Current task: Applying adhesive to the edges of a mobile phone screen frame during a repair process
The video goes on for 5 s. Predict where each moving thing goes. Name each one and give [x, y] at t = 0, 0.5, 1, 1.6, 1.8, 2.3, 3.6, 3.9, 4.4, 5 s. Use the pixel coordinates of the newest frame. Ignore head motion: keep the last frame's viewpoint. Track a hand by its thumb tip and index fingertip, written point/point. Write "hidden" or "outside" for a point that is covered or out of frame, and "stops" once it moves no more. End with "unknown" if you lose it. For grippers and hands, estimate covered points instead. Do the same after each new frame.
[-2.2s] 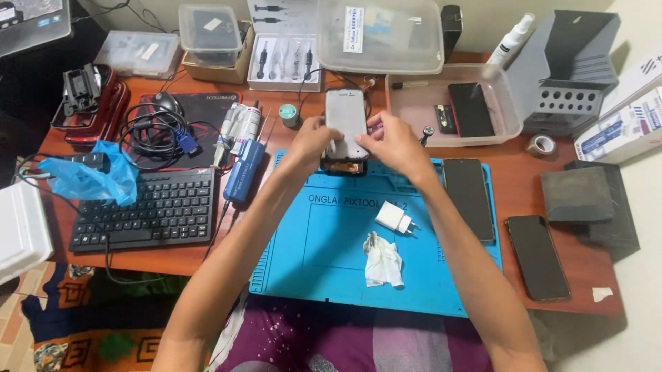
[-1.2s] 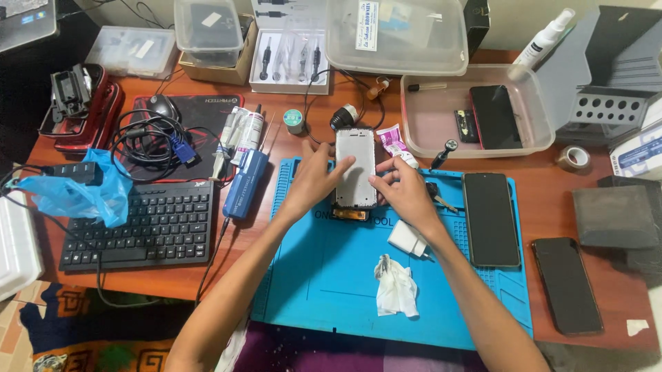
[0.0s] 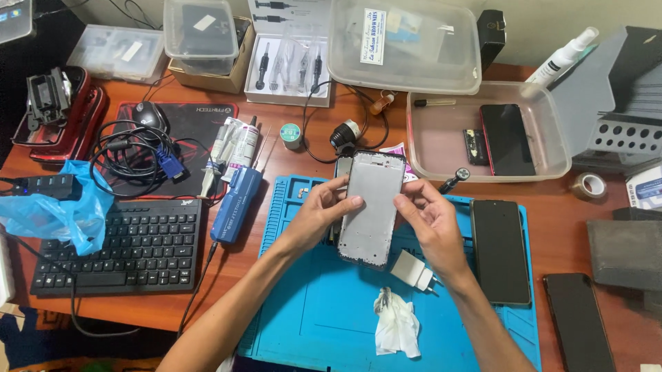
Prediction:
gray phone frame with black edges: [371, 208] [374, 225] [338, 187] [340, 193] [342, 193] [342, 193] [345, 199] [340, 196] [340, 197] [346, 208]
white and purple adhesive tube: [401, 160] [401, 160] [401, 160] [401, 160] [397, 183] [403, 180] [396, 204] [388, 200] stops
left hand: [366, 201]/[373, 180] [369, 213]/[381, 191] [332, 175]/[336, 152] [347, 191]/[344, 163] [346, 191]/[342, 164] [343, 186]/[341, 165] [351, 187]/[350, 202] [341, 177]/[343, 197] [338, 175]/[339, 202] [345, 181]/[345, 207]
right hand: [394, 197]/[390, 191] [411, 199]/[401, 192] [426, 189]/[414, 182] [398, 196]/[403, 179] [396, 199]/[403, 187] [424, 196]/[426, 181] [471, 184]/[397, 171] [452, 189]/[397, 169] [417, 203]/[387, 177] [398, 212]/[389, 182]

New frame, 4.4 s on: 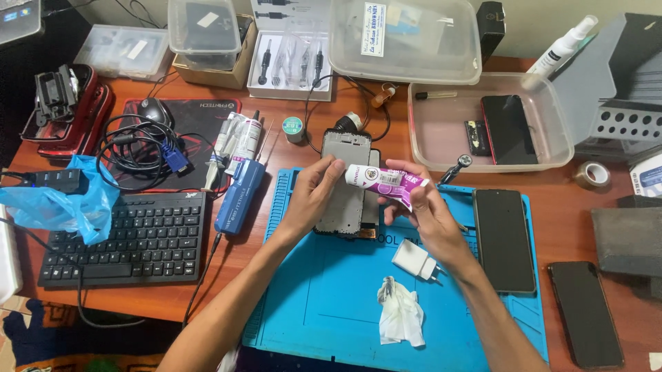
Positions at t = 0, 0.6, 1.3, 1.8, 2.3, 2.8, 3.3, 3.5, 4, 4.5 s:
gray phone frame with black edges: [343, 184] [349, 194] [354, 202] [317, 180] [359, 204] [344, 198] [334, 189] [340, 199] [348, 204] [398, 193]
white and purple adhesive tube: [386, 182] [388, 181] [401, 191] [444, 172] [426, 171] [429, 162] [422, 164] [420, 166] [420, 183] [416, 181]
small black tube cap: hidden hidden hidden hidden [370, 197] [400, 182] [396, 190] [396, 190] [396, 190] hidden
left hand: [341, 161]/[342, 189] [348, 167]/[348, 193] [357, 170]/[353, 198] [302, 140]/[302, 182] [370, 195]/[371, 198] [355, 171]/[362, 152] [331, 162]/[326, 152] [316, 156]/[348, 136] [325, 155]/[366, 160] [376, 225]/[372, 155]
right hand: [419, 186]/[390, 163] [400, 197]/[391, 170] [396, 197]/[394, 178] [456, 177]/[460, 164] [414, 194]/[405, 183] [402, 188]/[402, 175] [390, 195]/[400, 161] [419, 208]/[421, 145] [448, 230]/[424, 158] [406, 216]/[414, 164]

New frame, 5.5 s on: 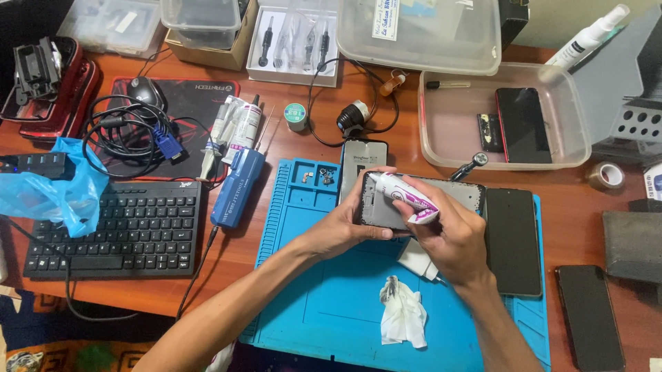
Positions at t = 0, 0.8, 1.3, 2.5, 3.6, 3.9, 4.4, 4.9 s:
gray phone frame with black edges: [422, 205] [421, 205] [421, 205] [410, 215] [412, 216] stops
white and purple adhesive tube: [407, 196] [406, 197] [405, 197] [409, 221] [401, 222] [402, 221] [403, 220] [422, 196]
left hand: [394, 238]/[391, 168] [395, 239]/[392, 167] [394, 238]/[393, 168] [387, 243]/[400, 173] [384, 241]/[399, 178] stops
right hand: [400, 203]/[407, 175] [400, 204]/[407, 176] [401, 208]/[406, 178] [409, 231]/[405, 204] [407, 235]/[401, 205] [406, 237]/[401, 206] [409, 235]/[402, 204] [415, 203]/[418, 181]

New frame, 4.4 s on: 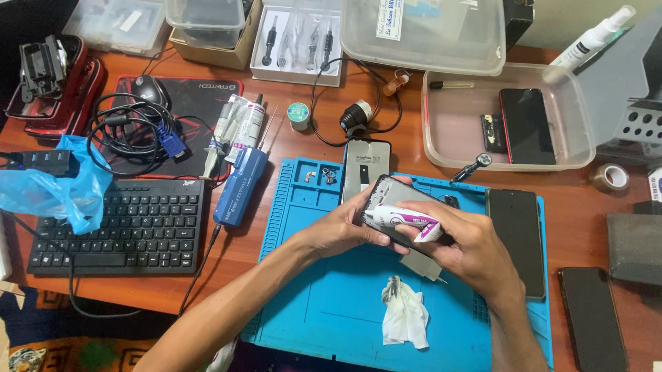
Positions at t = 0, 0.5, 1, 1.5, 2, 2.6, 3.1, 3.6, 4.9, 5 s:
gray phone frame with black edges: [416, 216] [417, 220] [416, 221] [417, 222] [417, 223] [417, 223] [418, 219] [402, 170] [359, 178] [361, 178]
white and purple adhesive tube: [405, 220] [425, 196] [421, 197] [420, 198] [420, 198] [419, 199] [435, 197] [459, 179] stops
left hand: [387, 245]/[404, 180] [386, 245]/[399, 181] [388, 248]/[402, 183] [388, 247]/[402, 185] [388, 250]/[403, 185] [388, 250]/[403, 185] [387, 249]/[400, 182] [359, 215]/[365, 143] [371, 213]/[375, 169] [368, 214]/[372, 172]
right hand: [411, 236]/[405, 204] [418, 203]/[422, 182] [416, 205]/[419, 182] [418, 208]/[420, 185] [419, 209]/[423, 184] [414, 211]/[416, 186] [423, 204]/[429, 183] [464, 183]/[452, 171] [456, 181]/[456, 167] [455, 178]/[456, 169]

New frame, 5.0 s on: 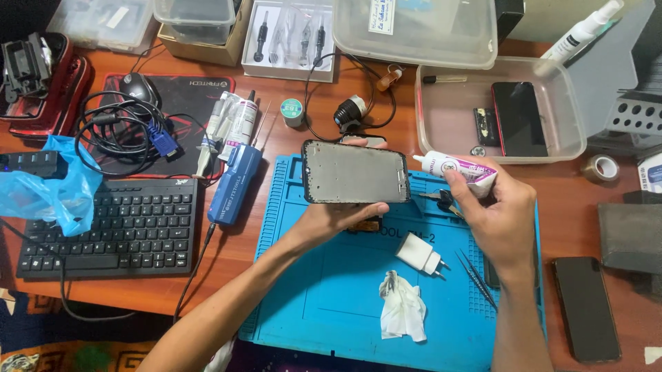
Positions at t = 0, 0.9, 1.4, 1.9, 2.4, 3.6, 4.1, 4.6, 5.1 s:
gray phone frame with black edges: [356, 174] [368, 146] [377, 153] [381, 155] [382, 156] stops
white and purple adhesive tube: [457, 172] [414, 210] [401, 218] [400, 219] [402, 220] stops
left hand: [364, 210]/[367, 167] [333, 157]/[372, 152] [348, 162]/[383, 159] [348, 163]/[387, 165] [349, 164]/[388, 166] [353, 166]/[390, 168] stops
right hand: [451, 172]/[451, 162] [408, 212]/[406, 203] [394, 221]/[393, 204] [393, 222]/[390, 204] [396, 222]/[391, 204] [401, 223]/[395, 207] [405, 226]/[400, 210] stops

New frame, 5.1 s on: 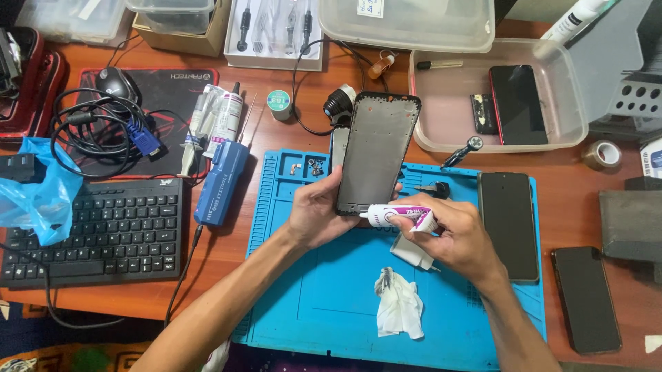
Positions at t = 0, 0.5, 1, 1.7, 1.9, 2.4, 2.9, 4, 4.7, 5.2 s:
white and purple adhesive tube: [399, 217] [398, 218] [403, 216] [405, 217] [406, 216] [408, 217] [409, 216] [415, 216] [414, 216] [409, 217]
right hand: [398, 223]/[394, 205] [398, 223]/[393, 205] [402, 222]/[397, 207] [405, 224]/[399, 207] [406, 221]/[401, 206] [406, 222]/[401, 209] [408, 222]/[403, 209] [411, 224]/[407, 211] [411, 221]/[407, 210] [407, 226]/[404, 211]

